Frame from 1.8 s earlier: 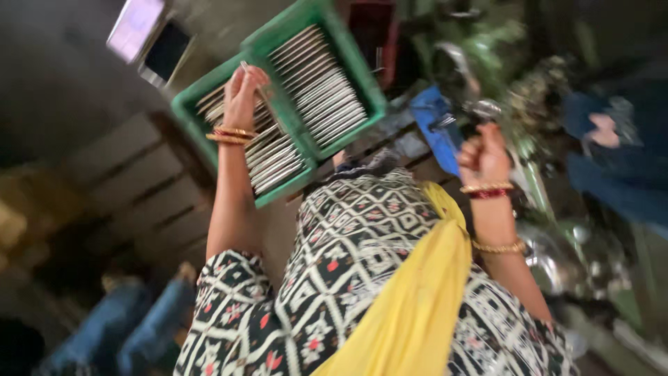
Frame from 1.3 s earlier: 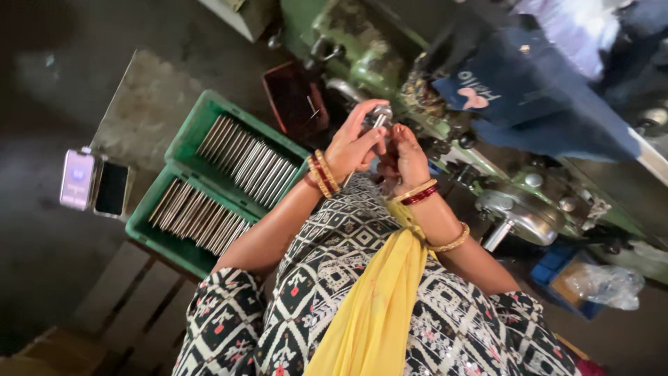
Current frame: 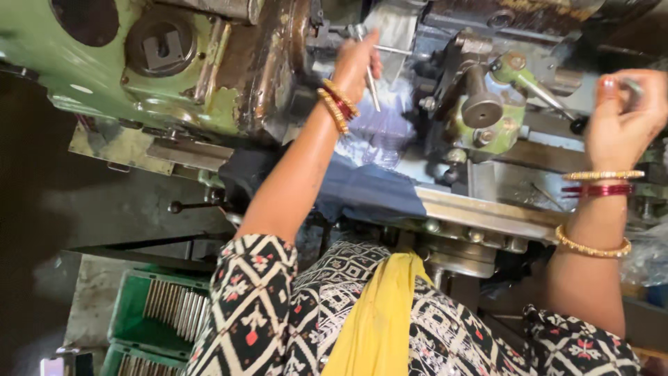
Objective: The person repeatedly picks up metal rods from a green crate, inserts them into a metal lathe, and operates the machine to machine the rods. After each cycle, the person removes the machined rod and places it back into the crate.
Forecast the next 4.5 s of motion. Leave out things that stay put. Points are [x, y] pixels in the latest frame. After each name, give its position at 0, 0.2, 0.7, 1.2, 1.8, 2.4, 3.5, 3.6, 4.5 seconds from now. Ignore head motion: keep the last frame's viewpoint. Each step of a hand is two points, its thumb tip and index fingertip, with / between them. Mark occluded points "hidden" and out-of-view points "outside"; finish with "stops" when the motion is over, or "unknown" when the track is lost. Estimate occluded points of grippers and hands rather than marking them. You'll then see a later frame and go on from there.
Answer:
steel rod: [368, 71] [388, 75] [387, 46] [374, 58] [378, 56] [382, 42] hidden hidden hidden
steel rod: [386, 48] [386, 48] [372, 48] [374, 76] [373, 73] [380, 62] [118, 238] [175, 252] [187, 280]
metal clamp ring with pin: [360, 34] [378, 40] [361, 30] [354, 47] [353, 44] [352, 36] hidden hidden hidden
metal clamp ring with pin: hidden [350, 35] hidden hidden hidden hidden [134, 229] [190, 244] [195, 263]
green and steel lever with black knob: [543, 94] [543, 94] [530, 92] [536, 88] [530, 89] [543, 83] hidden hidden hidden
left hand: [378, 26]/[376, 47] [388, 42]/[391, 49] [372, 25]/[370, 31] [360, 42]/[363, 49] [360, 38]/[364, 45] [360, 28]/[370, 33] [146, 222]/[138, 224] [203, 239]/[188, 234] [208, 252]/[205, 248]
right hand: [608, 98]/[612, 95] [623, 121]/[621, 106] [556, 125]/[558, 119] [569, 119]/[569, 112] [567, 119]/[566, 113] [582, 119]/[583, 96] [336, 253]/[338, 249] [290, 235]/[292, 234] [209, 250]/[221, 254]

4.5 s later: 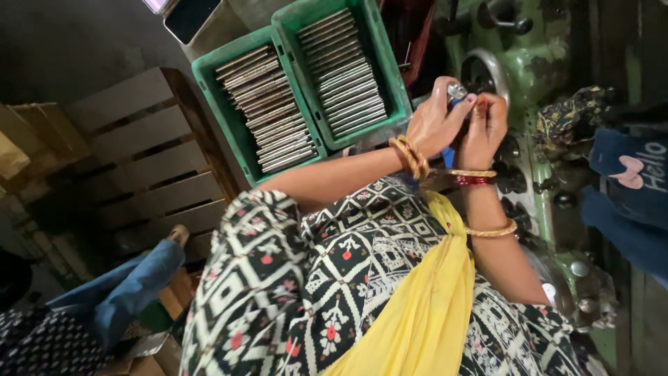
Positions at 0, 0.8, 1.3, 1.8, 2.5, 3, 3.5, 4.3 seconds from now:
steel rod: hidden hidden [280, 67] [388, 75] [537, 128] [540, 174] [521, 59] [489, 73]
metal clamp ring with pin: [456, 94] [577, 177] [561, 121] [504, 128] [535, 118] [522, 161] [523, 58] [491, 72]
small metal key tool: hidden [576, 193] [563, 137] [502, 143] hidden hidden [586, 213] [602, 229]
left hand: [471, 97]/[456, 83] [273, 75]/[261, 62] [274, 86]/[264, 66] [395, 53]/[397, 60] [561, 123]/[563, 105] [562, 174]/[552, 162] [554, 76]/[516, 71] [514, 84]/[483, 84]
right hand: [478, 99]/[472, 111] [570, 188]/[574, 191] [566, 138]/[556, 142] [507, 144]/[498, 150] [551, 128]/[540, 125] [521, 145]/[500, 179] [586, 210]/[560, 211] [605, 226]/[576, 225]

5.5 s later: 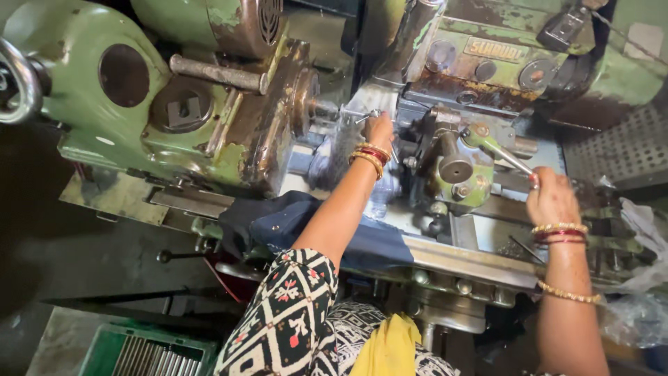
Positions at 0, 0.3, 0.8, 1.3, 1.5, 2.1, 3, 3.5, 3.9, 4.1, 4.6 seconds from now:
steel rod: [378, 117] [378, 117] [378, 117] [378, 117] [378, 117] [377, 125] [371, 138] [358, 143] [344, 149] [270, 226] [133, 371]
steel rod: [380, 129] [385, 132] [385, 129] [384, 127] [384, 127] [377, 114] [374, 122] [363, 128] [363, 128] [363, 128] hidden
metal clamp ring with pin: hidden hidden hidden hidden hidden [347, 115] hidden hidden [360, 150] [142, 240] [180, 321]
metal clamp ring with pin: [374, 115] [371, 113] [368, 112] [367, 110] [366, 110] [355, 101] [348, 118] hidden hidden hidden hidden
left hand: [386, 114]/[389, 120] [379, 111]/[378, 113] [377, 108]/[378, 113] [374, 108]/[377, 112] [373, 108]/[375, 113] [368, 101]/[371, 106] [355, 110]/[359, 112] [395, 156]/[385, 151] [362, 162]/[345, 144] [160, 239]/[151, 233] [172, 335]/[156, 328]

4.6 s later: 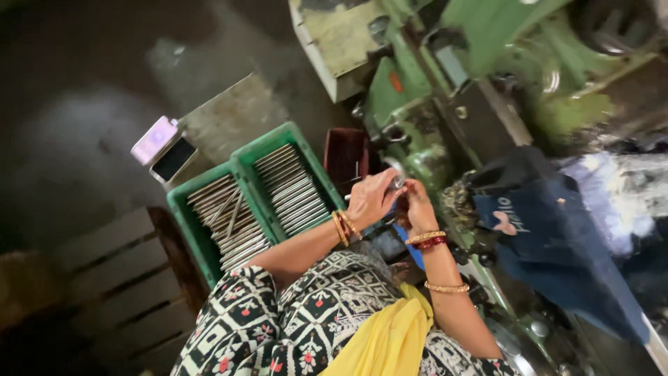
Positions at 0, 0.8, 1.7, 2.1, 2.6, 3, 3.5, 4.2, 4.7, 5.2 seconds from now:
steel rod: [372, 190] [396, 202] hidden hidden hidden hidden hidden hidden hidden hidden
steel rod: hidden hidden [256, 202] [284, 184] [401, 192] [382, 209] [382, 200] [361, 191] [376, 193] [395, 193]
metal clamp ring with pin: [398, 181] [411, 184] [490, 227] [450, 210] [409, 185] [399, 185] [410, 223] [362, 190] [377, 192] [396, 192]
small metal key tool: hidden hidden [493, 239] [469, 232] [434, 221] [402, 210] [432, 232] [474, 263] [486, 276] [553, 312]
left hand: [400, 189]/[395, 173] [397, 203]/[392, 198] [264, 212]/[261, 212] [275, 168]/[275, 167] [406, 201]/[413, 177] [402, 193]/[405, 183] [417, 221]/[402, 219] [384, 189]/[366, 197] [394, 195]/[378, 200] [417, 195]/[401, 202]
right hand: [413, 181]/[404, 185] [427, 195]/[426, 198] [499, 239]/[493, 242] [455, 222]/[459, 224] [421, 198]/[413, 207] [420, 196]/[417, 197] [413, 222]/[411, 249] [476, 262]/[467, 264] [486, 274]/[472, 277] [556, 315]/[535, 311]

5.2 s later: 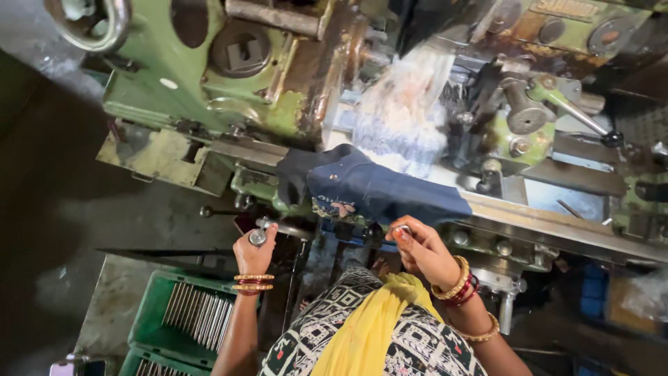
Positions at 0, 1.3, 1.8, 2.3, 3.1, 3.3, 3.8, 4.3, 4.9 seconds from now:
steel rod: hidden [437, 77] [437, 77] [437, 77] [432, 89] [427, 98] [425, 95] [420, 94] [396, 89]
steel rod: [257, 238] [437, 96] [437, 92] [443, 85] [434, 82] [427, 87] [430, 80] [429, 77] [446, 70]
metal clamp ring with pin: [257, 237] [426, 82] [422, 71] [428, 66] [410, 73] [408, 74] [403, 74] [398, 74] hidden
small metal key tool: [402, 231] hidden [593, 140] [604, 143] hidden hidden hidden outside hidden
green and steel lever with black knob: [577, 114] [575, 118] [569, 117] [577, 115] [569, 128] [574, 120] [574, 116] [584, 115] [584, 115]
left hand: [274, 226]/[270, 240] [438, 79]/[439, 86] [432, 67]/[426, 79] [435, 63]/[436, 72] [420, 61]/[421, 68] [418, 68]/[418, 78] [409, 70]/[413, 75] [425, 68]/[425, 74] [401, 102]/[388, 82]
right hand: [402, 232]/[394, 240] [604, 144]/[600, 140] [596, 147]/[596, 141] [605, 147]/[603, 138] [589, 150]/[592, 145] [596, 147]/[597, 143] [600, 143]/[602, 139] [667, 158]/[664, 141] [587, 252]/[584, 255]

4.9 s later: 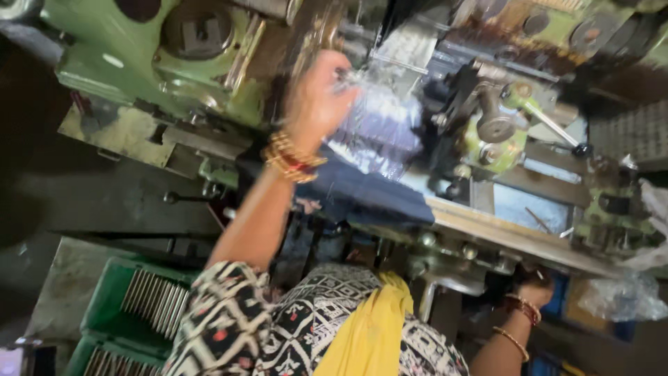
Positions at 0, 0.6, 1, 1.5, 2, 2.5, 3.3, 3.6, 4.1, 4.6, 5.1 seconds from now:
steel rod: [339, 84] [194, 262] [192, 278] [211, 256] [180, 283] hidden hidden hidden hidden hidden hidden
steel rod: hidden hidden outside outside outside outside [95, 332] [29, 357] outside outside [81, 343]
metal clamp ring with pin: [341, 75] [218, 238] [219, 252] [223, 236] [316, 197] [315, 196] [201, 246] [194, 250] [239, 270] [160, 287] [166, 270]
small metal key tool: hidden hidden hidden hidden [325, 205] [324, 203] hidden hidden hidden hidden [310, 272]
left hand: [351, 96]/[336, 73] [225, 240]/[214, 232] [218, 259]/[206, 252] [225, 250]/[220, 247] [178, 284]/[177, 277] [110, 341]/[110, 336] [203, 252]/[203, 242] [196, 267]/[187, 259] [228, 282]/[214, 281] [174, 275]/[174, 285] [181, 259]/[175, 272]
right hand: [538, 258]/[535, 260] [272, 225]/[271, 229] [234, 243]/[236, 251] [243, 228]/[242, 230] [325, 204]/[326, 209] [324, 205]/[325, 208] [223, 241]/[226, 243] [228, 242]/[226, 252] [256, 255]/[264, 273] [303, 253]/[299, 257] [314, 268]/[309, 274]

